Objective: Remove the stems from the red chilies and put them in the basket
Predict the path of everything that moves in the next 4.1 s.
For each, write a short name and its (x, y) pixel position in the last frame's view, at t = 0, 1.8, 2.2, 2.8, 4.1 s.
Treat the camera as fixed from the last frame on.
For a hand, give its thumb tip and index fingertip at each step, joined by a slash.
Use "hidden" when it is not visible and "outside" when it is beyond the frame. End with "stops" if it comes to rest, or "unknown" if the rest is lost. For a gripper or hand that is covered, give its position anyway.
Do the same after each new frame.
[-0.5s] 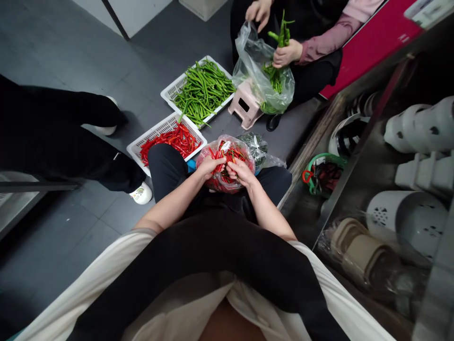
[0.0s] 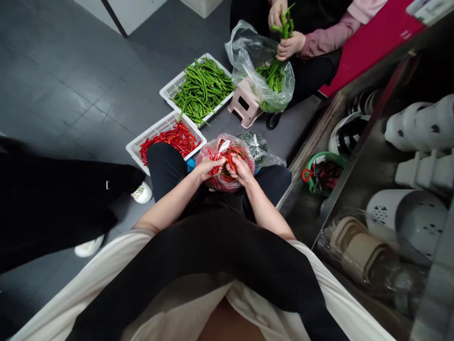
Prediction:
bunch of red chilies: (215, 168) (215, 163) (214, 167) (210, 156) (214, 170)
left hand: (227, 161)/(224, 161) (225, 159)/(222, 159) (223, 158)/(224, 160) (218, 149)/(217, 150) (224, 161)/(224, 158)
right hand: (229, 156)/(228, 155) (220, 165)/(227, 168) (221, 165)/(225, 167) (219, 165)/(223, 172) (226, 155)/(221, 154)

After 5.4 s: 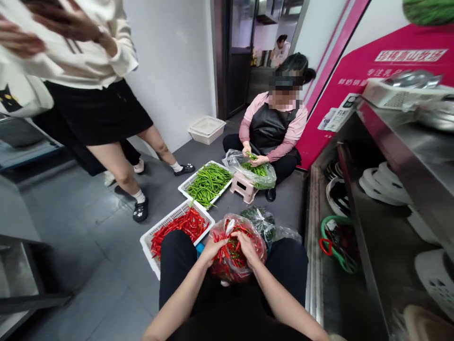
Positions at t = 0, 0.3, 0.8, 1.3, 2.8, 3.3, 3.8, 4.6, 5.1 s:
bunch of red chilies: hidden (228, 254) (226, 252) (224, 254) (213, 247) (213, 249) (221, 247) (225, 249) (220, 234)
right hand: (238, 231)/(232, 237) (236, 230)/(229, 228) (230, 234)/(227, 228) (230, 241)/(233, 243) (235, 249)/(238, 244) (236, 250)/(240, 247) (236, 240)/(241, 240) (237, 240)/(237, 242) (232, 242)/(235, 246)

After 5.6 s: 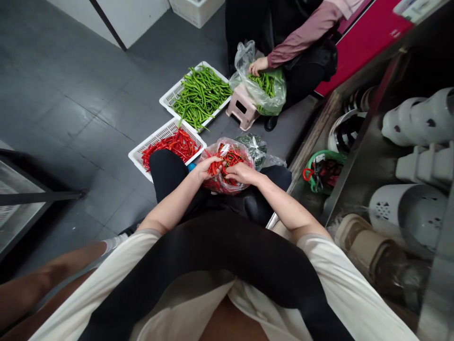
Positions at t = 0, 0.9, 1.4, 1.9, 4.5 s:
bunch of red chilies: (210, 162) (206, 167) (203, 165) (211, 162) (165, 160)
right hand: (226, 176)/(232, 179) (233, 177)/(230, 176) (230, 170)/(233, 165) (232, 165)/(233, 163) (236, 134)/(236, 132)

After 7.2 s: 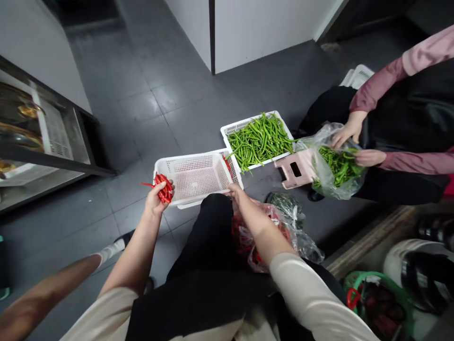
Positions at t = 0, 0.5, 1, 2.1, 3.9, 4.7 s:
bunch of red chilies: (164, 189) (193, 177) (230, 188) stops
left hand: (168, 183)/(166, 180) (200, 174)/(197, 171) (213, 163)/(209, 161) (277, 261)/(275, 253) (262, 258)/(267, 237) (268, 256)/(261, 251)

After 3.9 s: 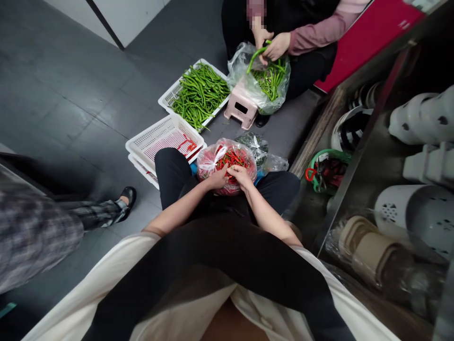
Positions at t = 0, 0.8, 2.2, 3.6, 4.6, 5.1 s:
left hand: (228, 178)/(228, 164) (226, 171)/(222, 173) (227, 159)/(225, 163) (219, 154)/(218, 157) (233, 160)/(228, 163) unknown
right hand: (227, 169)/(232, 173) (234, 163)/(236, 160) (226, 167)/(228, 167) (231, 163)/(229, 164) (228, 164)/(228, 166) (231, 167)/(232, 172)

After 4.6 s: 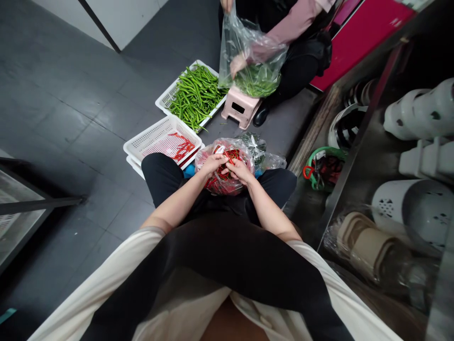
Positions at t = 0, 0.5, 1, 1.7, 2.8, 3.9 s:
right hand: (225, 163)/(225, 165) (229, 166)/(230, 171) (230, 162)/(230, 167) (231, 166)/(231, 160) (231, 164)/(232, 167) (215, 178)/(213, 174)

